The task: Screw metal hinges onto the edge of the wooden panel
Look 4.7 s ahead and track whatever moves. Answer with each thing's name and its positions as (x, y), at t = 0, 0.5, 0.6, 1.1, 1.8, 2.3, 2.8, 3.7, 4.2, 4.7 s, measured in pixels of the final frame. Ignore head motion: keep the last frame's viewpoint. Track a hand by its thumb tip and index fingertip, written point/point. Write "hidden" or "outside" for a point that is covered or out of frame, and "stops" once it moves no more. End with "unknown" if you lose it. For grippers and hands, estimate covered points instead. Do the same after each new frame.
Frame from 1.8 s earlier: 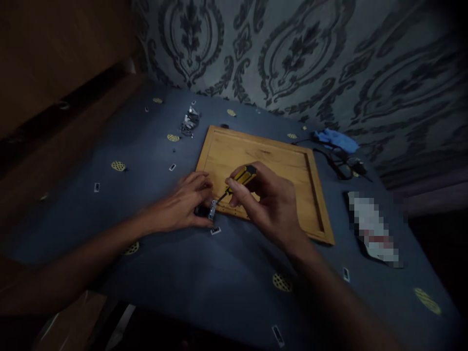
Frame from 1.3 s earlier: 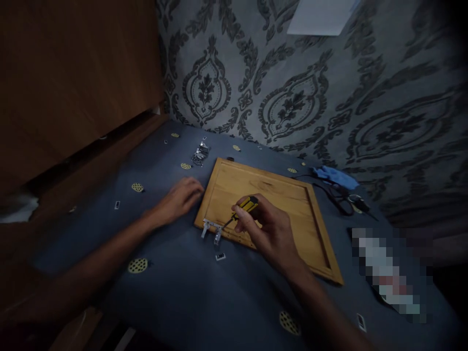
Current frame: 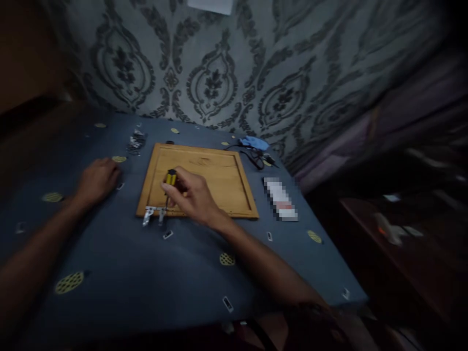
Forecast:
left hand: (121, 170)/(120, 175) (117, 171)/(115, 177) (118, 171)/(114, 178) (119, 172)/(115, 177) (160, 202)/(159, 206) (166, 209)/(165, 211) (167, 209)/(163, 213) (169, 209)/(165, 208) (164, 215)/(162, 201) (170, 227)/(167, 209)

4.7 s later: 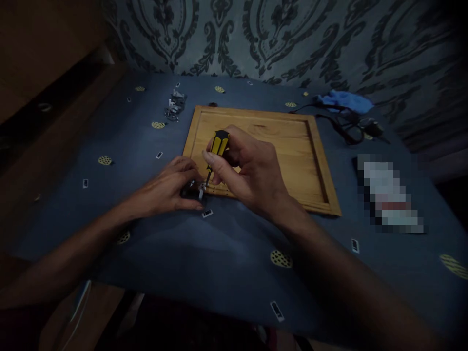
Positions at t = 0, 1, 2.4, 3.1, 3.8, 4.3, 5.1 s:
yellow and black screwdriver: (217, 151) (219, 148) (215, 154) (197, 153) (205, 151) (212, 145) (209, 149)
right hand: (201, 155)/(216, 163) (198, 142)/(215, 157) (189, 156)/(216, 164) (177, 160)/(203, 166) (189, 157)/(199, 157) (188, 146)/(204, 149) (184, 148)/(211, 155)

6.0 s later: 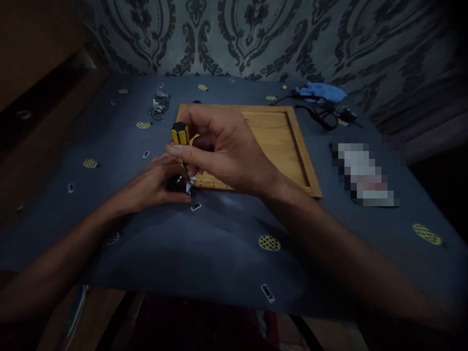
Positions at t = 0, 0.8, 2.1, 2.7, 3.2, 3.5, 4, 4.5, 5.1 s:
yellow and black screwdriver: (181, 142) (184, 144) (187, 139) (186, 139) (191, 132) (187, 136) (182, 141) (173, 148) (178, 150)
right hand: (163, 148)/(180, 146) (170, 150)/(173, 145) (159, 137)/(192, 144) (165, 140)/(190, 143) (160, 135)/(189, 137) (164, 135)/(190, 142) (163, 143)/(187, 146) (163, 156)/(176, 157) (156, 156)/(186, 155)

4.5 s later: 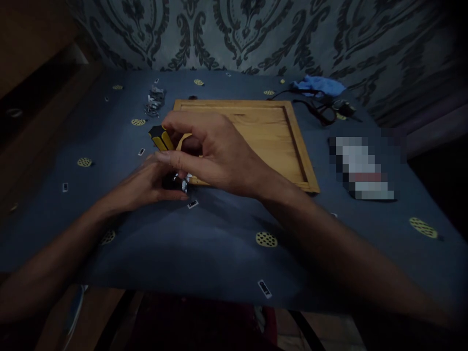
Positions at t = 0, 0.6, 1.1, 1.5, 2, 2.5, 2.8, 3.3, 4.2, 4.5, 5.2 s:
yellow and black screwdriver: (165, 144) (170, 146) (183, 128) (179, 134) (177, 136) (174, 142) (172, 146) (176, 143) (187, 129) (185, 133) (176, 138)
right hand: (155, 152)/(169, 153) (146, 153)/(178, 151) (143, 121)/(188, 133) (148, 132)/(184, 137) (158, 139)/(176, 139) (156, 151)/(174, 142) (156, 159)/(164, 154) (164, 146)/(161, 144) (164, 129)/(181, 135) (165, 133)/(178, 138) (168, 144)/(156, 137)

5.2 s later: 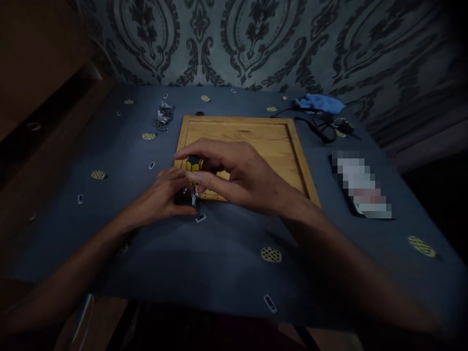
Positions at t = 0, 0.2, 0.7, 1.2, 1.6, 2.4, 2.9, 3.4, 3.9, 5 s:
yellow and black screwdriver: (194, 168) (195, 171) (195, 174) (202, 161) (199, 165) (197, 167) (195, 170) (198, 170) (204, 156) (196, 167)
right hand: (187, 173)/(176, 166) (180, 178)/(185, 175) (180, 180)/(182, 181) (182, 161)/(205, 167) (180, 162)/(201, 170) (178, 166)/(196, 170) (181, 179)/(184, 176) (185, 179)/(183, 175) (180, 154)/(205, 163) (174, 176)/(193, 172)

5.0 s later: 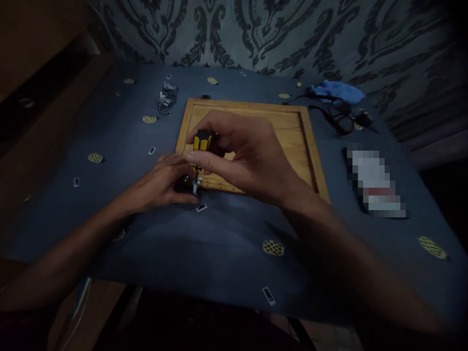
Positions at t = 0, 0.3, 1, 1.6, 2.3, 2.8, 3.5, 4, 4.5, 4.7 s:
yellow and black screwdriver: (201, 147) (202, 146) (204, 143) (199, 150) (195, 153) (200, 156) (196, 157) (198, 157) (174, 124) (181, 126)
left hand: (203, 199)/(196, 182) (203, 199)/(197, 181) (203, 198)/(197, 182) (202, 199)/(198, 181) (208, 158)/(203, 141) (209, 155)/(203, 154) (202, 157)/(199, 163) (204, 156)/(201, 156) (196, 127)/(177, 109) (201, 118)/(190, 114)

